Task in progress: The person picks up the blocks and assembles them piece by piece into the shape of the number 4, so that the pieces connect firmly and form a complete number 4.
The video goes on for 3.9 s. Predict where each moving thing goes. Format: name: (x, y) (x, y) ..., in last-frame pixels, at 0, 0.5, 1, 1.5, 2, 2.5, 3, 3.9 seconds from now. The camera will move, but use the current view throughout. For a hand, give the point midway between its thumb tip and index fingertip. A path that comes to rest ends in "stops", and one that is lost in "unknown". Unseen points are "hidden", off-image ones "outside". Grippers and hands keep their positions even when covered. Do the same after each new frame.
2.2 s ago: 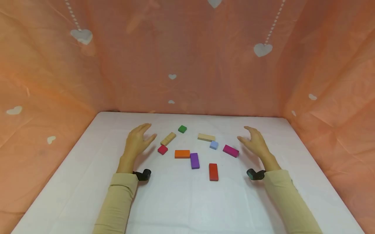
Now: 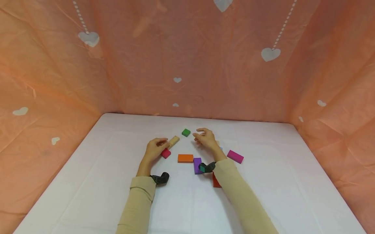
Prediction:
long natural wood block: (172, 142) (172, 142) (172, 142) (172, 142) (173, 142) (175, 141) (178, 143) (180, 142)
left hand: (166, 142) (165, 143) (165, 144) (166, 145) (166, 145) (169, 145) (173, 145) (175, 145)
right hand: (193, 133) (187, 134) stops

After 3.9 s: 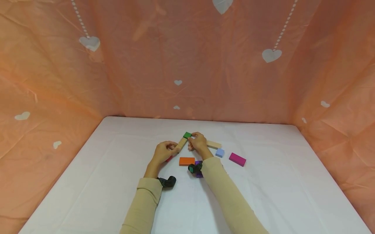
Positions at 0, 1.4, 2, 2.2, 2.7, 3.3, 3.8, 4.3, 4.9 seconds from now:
left hand: (176, 147) (178, 148) (175, 147) (173, 148) (168, 148) (165, 152) (164, 155) stops
right hand: (187, 137) (187, 137) (188, 137) (189, 137) (189, 140) (189, 149) (190, 157) (190, 159) (189, 161)

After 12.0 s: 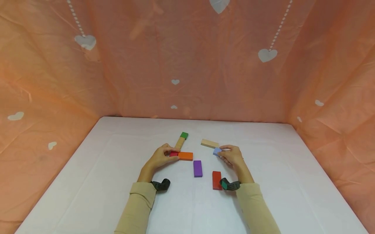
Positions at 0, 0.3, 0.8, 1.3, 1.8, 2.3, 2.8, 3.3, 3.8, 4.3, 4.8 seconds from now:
small light blue square block: (217, 151) (217, 151) (216, 152) (215, 152) (212, 152) (210, 153) (207, 154) (206, 154) (205, 154) (205, 154) (202, 155)
right hand: (216, 151) (217, 152) (216, 152) (214, 152) (212, 153) (209, 153) (207, 154) (206, 154) (205, 154) (204, 154) (201, 155)

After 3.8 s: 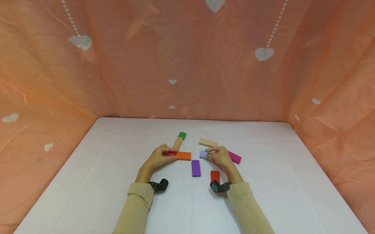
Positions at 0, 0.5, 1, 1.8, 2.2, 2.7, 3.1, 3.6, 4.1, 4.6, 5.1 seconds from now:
small light blue square block: (203, 154) (203, 154) (200, 155) (197, 156) stops
right hand: (203, 154) (202, 154) (199, 155) (196, 157) (194, 157) (194, 157) (194, 157) (193, 157) (196, 155) (207, 155) (222, 151)

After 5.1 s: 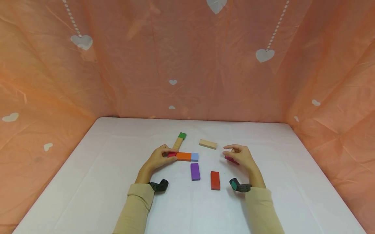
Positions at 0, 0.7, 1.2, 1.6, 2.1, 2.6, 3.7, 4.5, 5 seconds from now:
magenta rectangular block: (232, 159) (232, 159) (233, 158) (233, 158) (233, 157) (232, 157) (228, 158) (225, 157) (223, 157)
right hand: (222, 151) (231, 154) (233, 156) (233, 157) (233, 157) (232, 158) (228, 157) (225, 157) (223, 156)

